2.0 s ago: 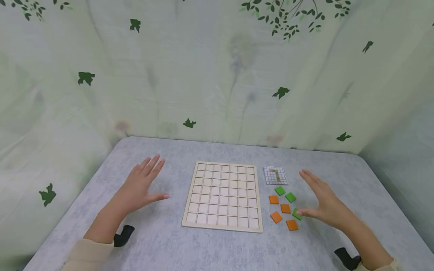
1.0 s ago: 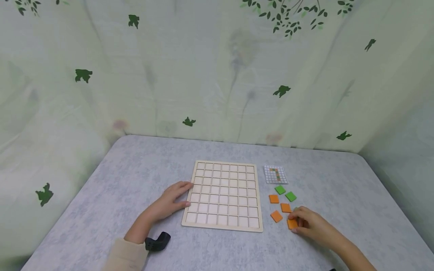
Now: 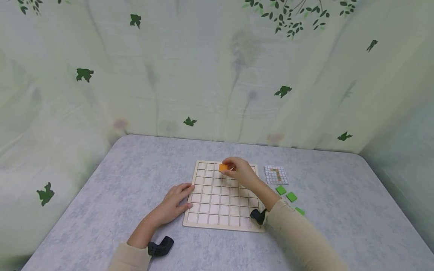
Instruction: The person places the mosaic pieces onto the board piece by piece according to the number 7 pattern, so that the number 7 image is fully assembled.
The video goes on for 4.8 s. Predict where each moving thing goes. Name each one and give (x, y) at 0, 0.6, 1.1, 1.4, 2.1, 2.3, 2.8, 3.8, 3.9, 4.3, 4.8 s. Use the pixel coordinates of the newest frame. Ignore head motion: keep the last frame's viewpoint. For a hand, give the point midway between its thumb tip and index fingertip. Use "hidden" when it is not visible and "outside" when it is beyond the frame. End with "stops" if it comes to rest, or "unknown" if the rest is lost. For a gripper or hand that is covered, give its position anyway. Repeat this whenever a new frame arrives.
green square mosaic tile: (281, 190) (281, 190) (281, 190) (281, 190) (281, 190) (281, 190) (274, 179) (227, 173) stops
right hand: (216, 168) (209, 174) (212, 170) (226, 166) (270, 187) (272, 190) (266, 180) (220, 173) (218, 174) (219, 170) (252, 173)

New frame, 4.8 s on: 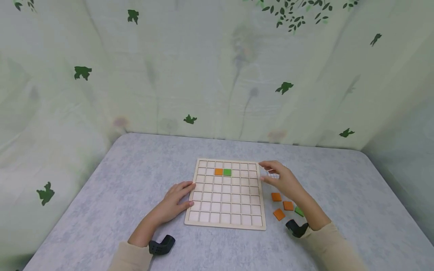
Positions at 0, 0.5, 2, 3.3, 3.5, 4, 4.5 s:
orange square mosaic tile: (276, 197) (276, 197) (236, 172) stops
green square mosaic tile: (294, 195) (294, 195) (294, 195) (294, 195) (294, 195) (291, 192) (259, 171)
right hand: (253, 171) (268, 196) (229, 172) (278, 185) (283, 191) (283, 191) (252, 172)

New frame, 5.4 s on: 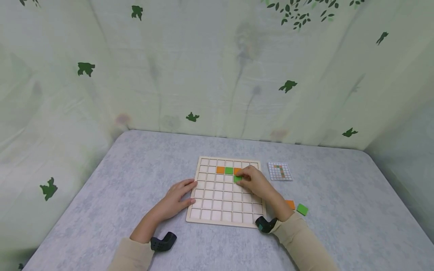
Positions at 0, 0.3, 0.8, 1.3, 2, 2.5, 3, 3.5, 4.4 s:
orange square mosaic tile: (291, 204) (291, 204) (291, 204) (289, 204) (252, 186) (238, 188) stops
green square mosaic tile: (302, 209) (302, 209) (302, 209) (302, 209) (302, 209) (302, 209) (302, 209) (302, 209) (292, 200)
right hand: (230, 179) (237, 172) (274, 191) (283, 204) (247, 186) (231, 187) (241, 181) (280, 192) (282, 199)

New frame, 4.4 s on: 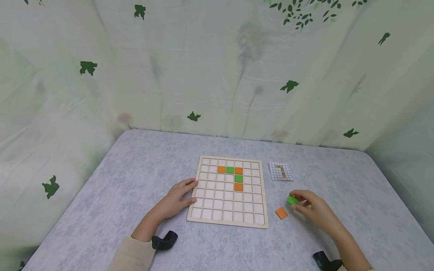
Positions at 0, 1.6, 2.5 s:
green square mosaic tile: (293, 199) (239, 196) (239, 196)
right hand: (283, 199) (251, 194) (270, 212)

